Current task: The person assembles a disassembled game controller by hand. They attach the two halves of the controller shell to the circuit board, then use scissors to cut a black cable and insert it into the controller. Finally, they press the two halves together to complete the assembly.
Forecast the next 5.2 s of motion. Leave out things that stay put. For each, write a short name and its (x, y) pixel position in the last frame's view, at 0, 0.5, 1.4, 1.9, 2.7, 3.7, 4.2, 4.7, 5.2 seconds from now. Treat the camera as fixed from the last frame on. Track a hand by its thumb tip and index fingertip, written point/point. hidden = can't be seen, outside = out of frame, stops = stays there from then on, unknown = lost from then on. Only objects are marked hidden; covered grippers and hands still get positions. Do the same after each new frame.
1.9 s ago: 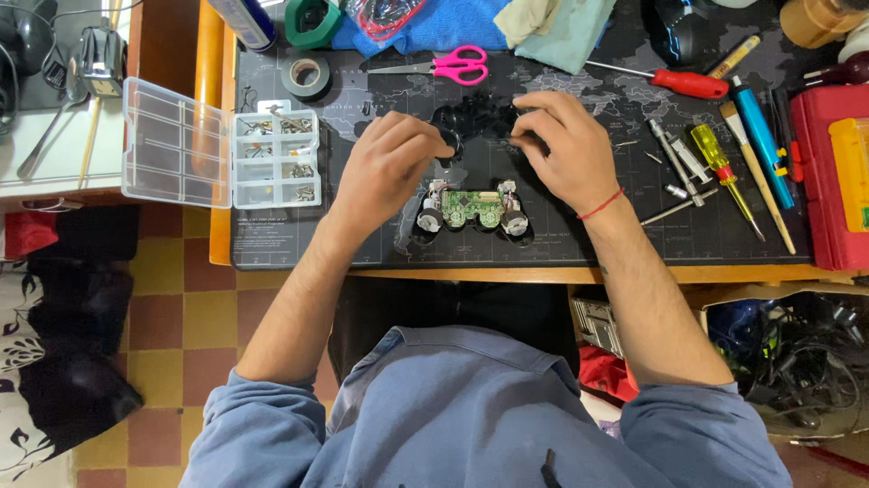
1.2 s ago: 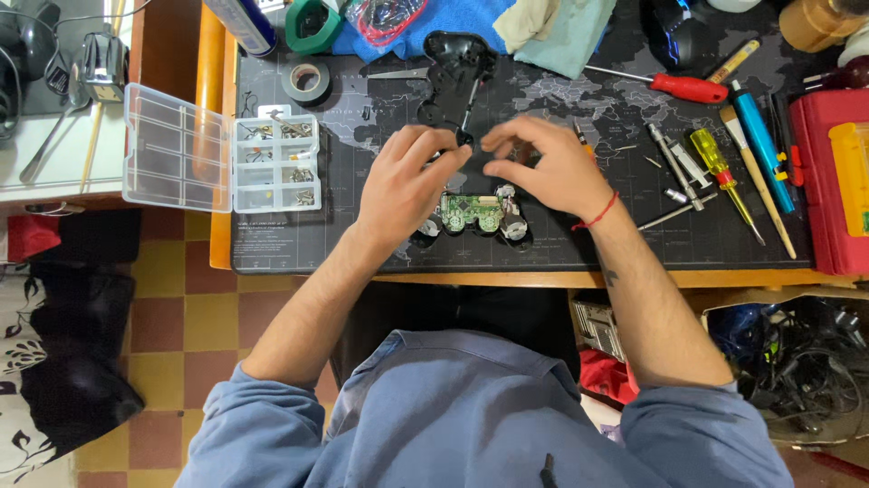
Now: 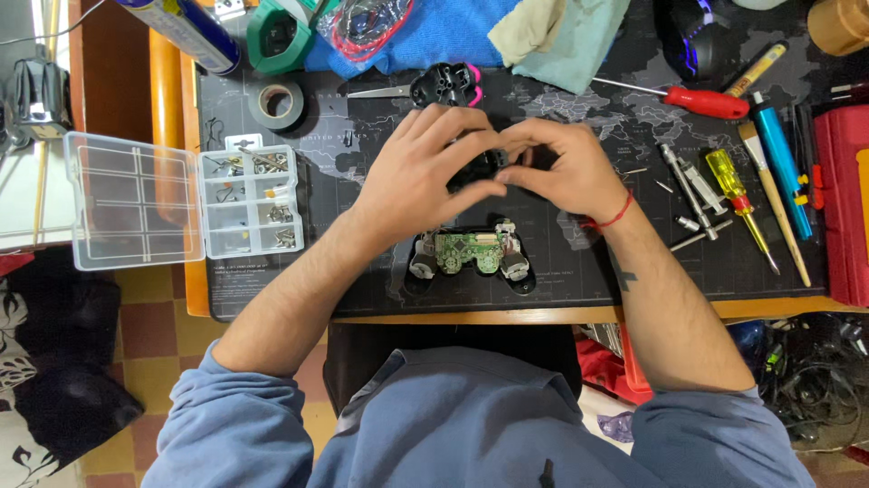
black controller shell half: (456, 103) (499, 84) (496, 122) stops
roll of black electrical tape: (278, 104) (278, 104) (278, 104) (278, 104) (312, 114) (451, 176) (425, 190) (434, 170) (363, 170)
left hand: (511, 188)/(499, 141) (486, 167)/(495, 144) (480, 187)/(485, 189) (457, 157)/(472, 160) (325, 142)/(302, 133) (426, 159)/(443, 148) (410, 151)/(414, 155) (380, 144)/(390, 149) (365, 122)/(369, 125)
right hand: (496, 176)/(493, 143) (500, 163)/(503, 148) (495, 197)/(495, 181) (519, 165)/(518, 166) (465, 185)/(460, 185) (452, 153)/(440, 124) (441, 167)/(433, 149) (459, 153)/(456, 155) (452, 85)/(433, 82)

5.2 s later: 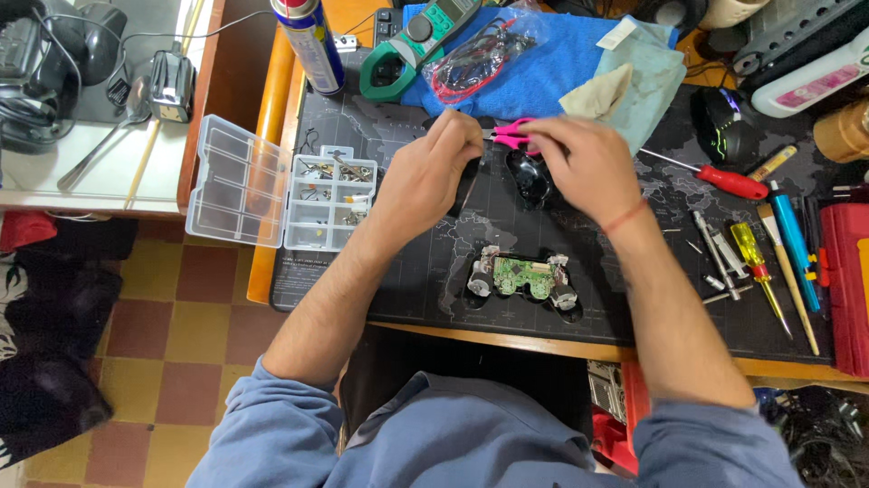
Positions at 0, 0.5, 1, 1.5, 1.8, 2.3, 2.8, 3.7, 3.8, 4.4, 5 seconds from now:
roll of black electrical tape: (464, 184) (454, 183) (456, 178) (457, 184) (453, 185) (459, 172) (465, 170) (480, 167) stops
pink-handled scissors: (497, 134) (495, 134) (566, 151) (525, 197) (525, 193) (524, 193) (525, 131) (500, 128) stops
small piece of black tape: hidden hidden hidden hidden hidden (461, 124) (473, 131) (495, 132) (500, 137) (481, 140) (482, 143)
left hand: (479, 145)/(478, 148) (475, 146)/(469, 151) (476, 142)/(472, 147) (479, 145)/(474, 149) (474, 139)/(470, 146) (476, 185)/(462, 115) (480, 195)/(472, 127) (505, 195)/(489, 125) (506, 198)/(493, 127) (508, 198)/(480, 126) (501, 206)/(490, 137)
right hand: (535, 132)/(518, 127) (524, 145)/(523, 127) (572, 175)/(574, 156) (551, 228)/(546, 196) (555, 210)/(545, 193) (544, 213)/(541, 198) (551, 133)/(540, 125) (504, 164)/(506, 164) (502, 171)/(508, 167) (509, 162)/(511, 159) (499, 183)/(508, 174)

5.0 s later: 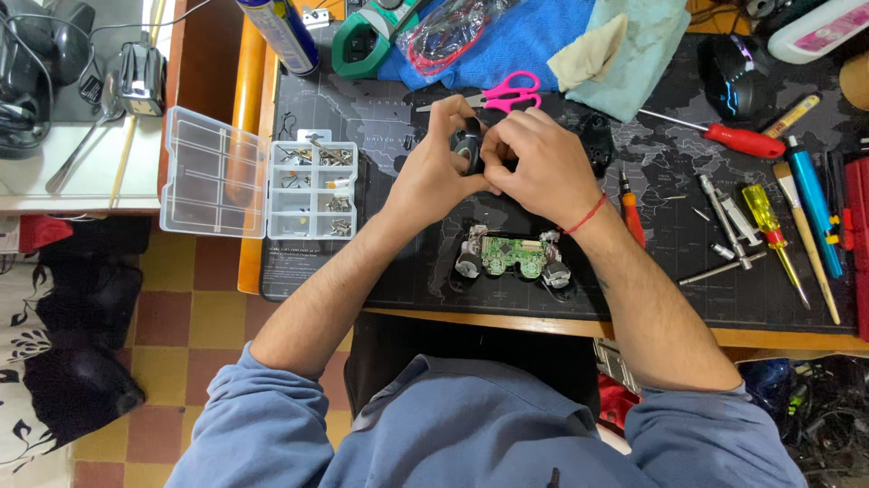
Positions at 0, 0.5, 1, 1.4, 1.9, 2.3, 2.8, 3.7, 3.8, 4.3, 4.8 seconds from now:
black controller shell half: (559, 141) (559, 141) (559, 141) (559, 141) (559, 141) (559, 141) (556, 153) (542, 156) stops
roll of black electrical tape: (467, 149) (460, 152) (421, 145) (421, 148) (411, 149) stops
small piece of black tape: (463, 118) (465, 120) (452, 115) (441, 111) (471, 147) hidden hidden hidden hidden hidden hidden
left hand: (488, 184)/(470, 111) (474, 179)/(463, 110) (436, 176)/(426, 119) (466, 186)/(442, 106) (476, 142)/(527, 149) (498, 178)/(524, 170) (527, 186)/(524, 179) (529, 166)/(537, 156) stops
right hand: (486, 160)/(495, 149) (482, 167)/(493, 170) (506, 122)/(505, 131) (507, 127)/(506, 137) (548, 150)/(546, 145) (577, 147)/(575, 142) (571, 157)/(570, 137) (541, 172)/(552, 142) (546, 168)/(551, 141) (554, 164)/(565, 128) (547, 165)/(559, 126)

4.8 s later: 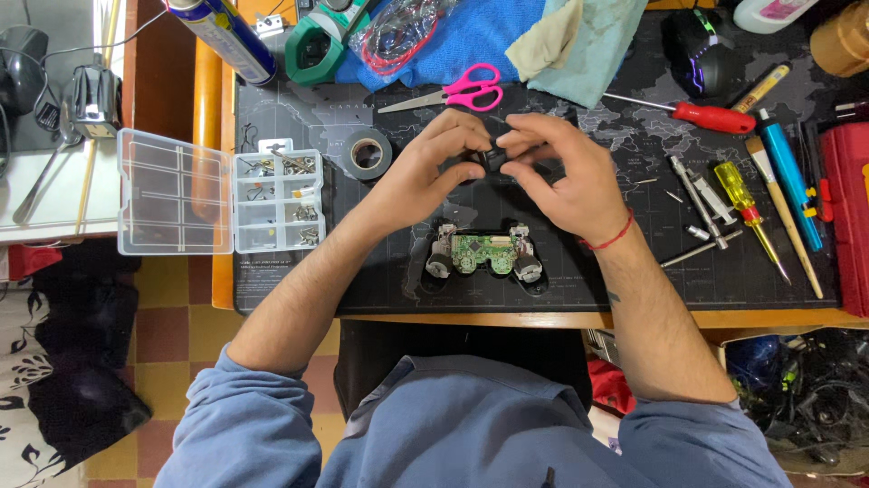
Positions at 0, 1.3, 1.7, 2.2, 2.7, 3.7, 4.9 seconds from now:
black controller shell half: (497, 152) (493, 156) (491, 153) (490, 153) (492, 153) (487, 149) (500, 126)
right hand: (505, 159)/(511, 120) (493, 171)/(490, 124) (495, 169)/(489, 122) (495, 171)/(496, 122) (500, 163)/(496, 125) (496, 165)/(493, 120) (506, 176)/(515, 102)

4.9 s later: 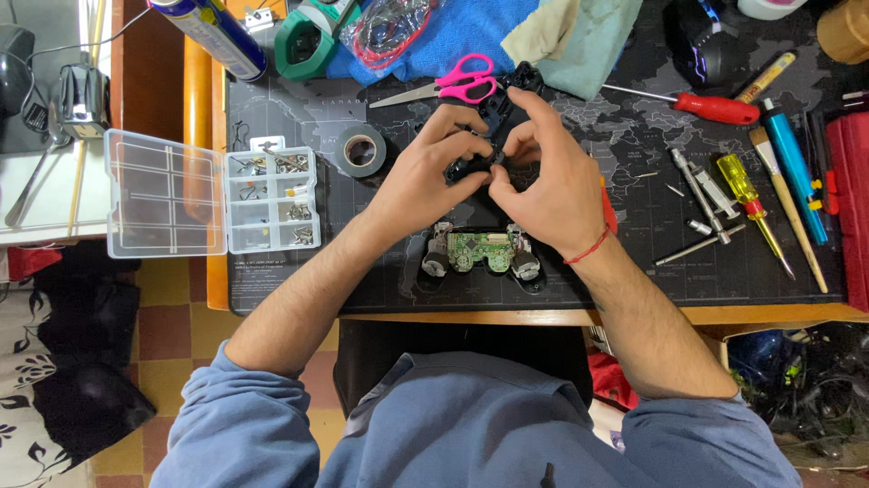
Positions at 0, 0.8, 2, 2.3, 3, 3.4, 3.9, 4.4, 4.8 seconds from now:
black controller shell half: (497, 119) (509, 111) (496, 119) (502, 98) (502, 92) (508, 89) (510, 90) (512, 105) (500, 112)
left hand: (484, 173)/(488, 159) (480, 153)/(486, 147) (484, 160)/(470, 158) (481, 157)/(471, 156) (478, 159)/(468, 160) (477, 158)/(475, 160) (478, 169)/(481, 156) (477, 158)/(484, 150) (462, 146)/(466, 138)
right hand: (502, 172)/(510, 95) (504, 157)/(497, 112) (486, 173)/(491, 109) (485, 168)/(496, 103) (489, 167)/(492, 109) (494, 165)/(500, 106) (495, 165)/(513, 97) (484, 168)/(524, 91) (517, 135)/(512, 133)

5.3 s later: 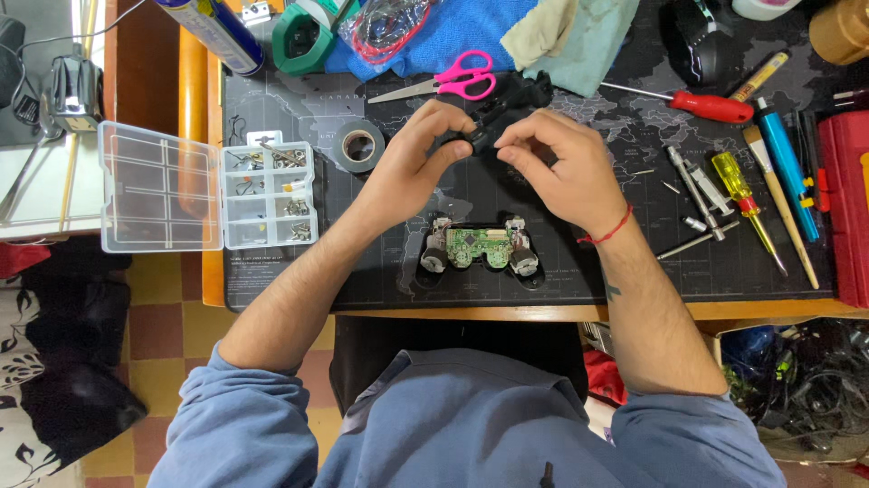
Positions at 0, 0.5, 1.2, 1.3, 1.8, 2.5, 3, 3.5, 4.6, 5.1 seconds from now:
black controller shell half: (500, 108) (501, 108) (497, 111) (495, 110) (500, 111) (504, 114) (503, 119) (501, 108) (501, 106) (513, 129)
right hand: (501, 145)/(500, 144) (495, 148)/(494, 147) (502, 144)/(508, 137) (501, 142)/(505, 136) (495, 153)/(518, 133) (495, 157)/(516, 136) (489, 159)/(518, 134) (492, 153)/(504, 150) (489, 157)/(506, 154) (492, 156)/(503, 170)

